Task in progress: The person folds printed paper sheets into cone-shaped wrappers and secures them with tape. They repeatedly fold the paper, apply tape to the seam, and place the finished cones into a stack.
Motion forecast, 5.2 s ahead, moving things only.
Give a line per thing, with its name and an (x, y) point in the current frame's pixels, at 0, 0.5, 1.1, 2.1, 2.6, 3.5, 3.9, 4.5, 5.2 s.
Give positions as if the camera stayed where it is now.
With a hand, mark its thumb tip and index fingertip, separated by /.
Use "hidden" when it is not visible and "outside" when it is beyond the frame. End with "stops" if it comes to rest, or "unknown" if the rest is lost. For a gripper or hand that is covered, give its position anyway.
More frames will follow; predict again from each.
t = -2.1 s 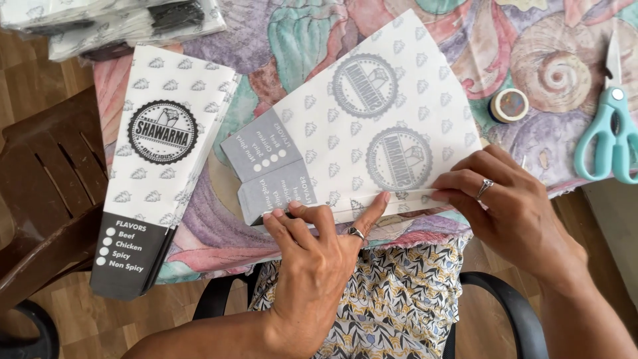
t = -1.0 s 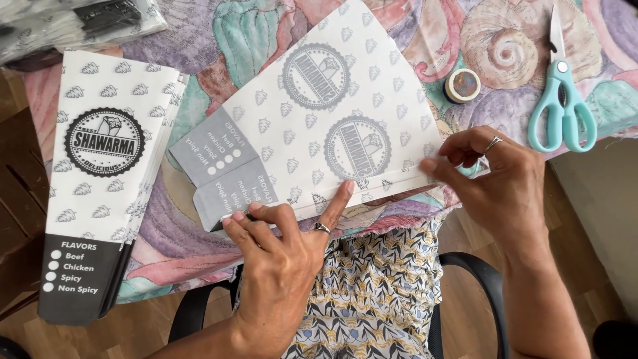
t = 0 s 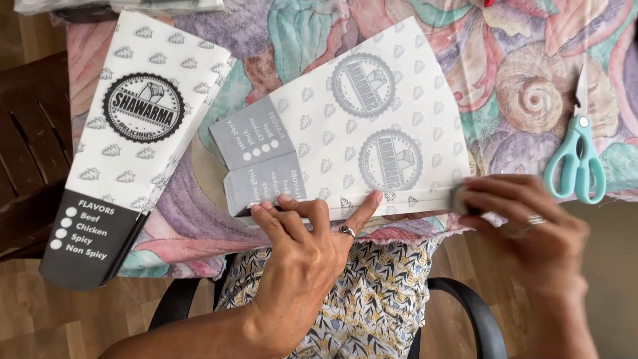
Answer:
printed shawarma wrapper sheet: (349, 135) (343, 141) (345, 144) (340, 151) (339, 148) (339, 148) (336, 153) (345, 148) (345, 149)
small round tape roll: (465, 199) (388, 207) (474, 207) (308, 215) hidden hidden (194, 208) stops
left hand: (295, 216)/(384, 192) (312, 222)/(382, 190) (292, 223)/(383, 197) (331, 239)/(324, 211) (330, 219)/(317, 203) (208, 220)/(200, 194) (257, 219)/(256, 225) (306, 252)/(300, 249) (318, 242)/(294, 224)
right hand: (448, 219)/(455, 203) (399, 222)/(404, 203) (458, 226)/(473, 212) (317, 227)/(315, 177) (357, 222)/(355, 215) (353, 217)/(348, 211) (358, 210)/(348, 213) (352, 213)/(359, 218) (355, 202)/(366, 214)

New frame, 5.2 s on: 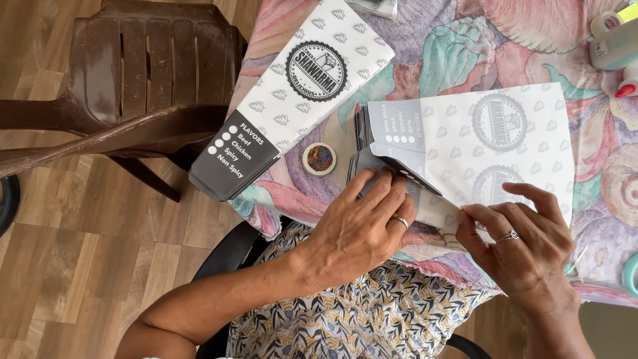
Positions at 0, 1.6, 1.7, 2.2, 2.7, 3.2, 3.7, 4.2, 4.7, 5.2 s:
printed shawarma wrapper sheet: (474, 155) (479, 140) (475, 144) (467, 145) (473, 145) (471, 159) (473, 165) (478, 169) (474, 179) (468, 180)
left hand: (412, 226)/(403, 201) (423, 246)/(411, 203) (422, 245)/(403, 215) (438, 235)/(407, 197) (440, 228)/(419, 183) (424, 205)/(417, 186) (403, 169)/(395, 178) (408, 160)/(392, 187) (401, 159)/(391, 185) (403, 152)/(403, 168)
right hand: (461, 202)/(470, 216) (476, 192)/(477, 198) (459, 196)/(456, 196) (477, 150)/(475, 151) (484, 76)/(486, 77) (451, 189)/(451, 187) (453, 191)/(447, 188) (463, 196)/(461, 192) (527, 236)/(522, 222) (512, 232)/(519, 222)

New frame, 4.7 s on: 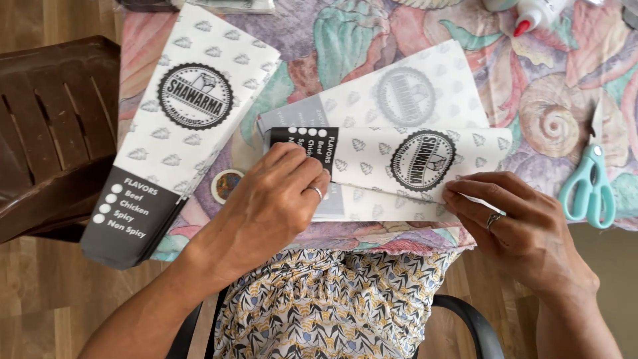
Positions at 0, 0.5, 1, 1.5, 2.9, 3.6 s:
small round tape roll: (228, 185) (228, 185) (228, 185) (228, 185) (228, 185) (331, 145)
left hand: (308, 171)/(305, 201) (308, 163)/(314, 178) (325, 174)/(329, 188) (344, 175)/(333, 195) (341, 204)/(384, 186) (358, 217)/(387, 197)
right hand: (453, 210)/(444, 198) (444, 205)/(445, 196) (483, 216)/(466, 203) (469, 212)/(463, 200) (443, 192)/(412, 181) (338, 162)/(325, 143)

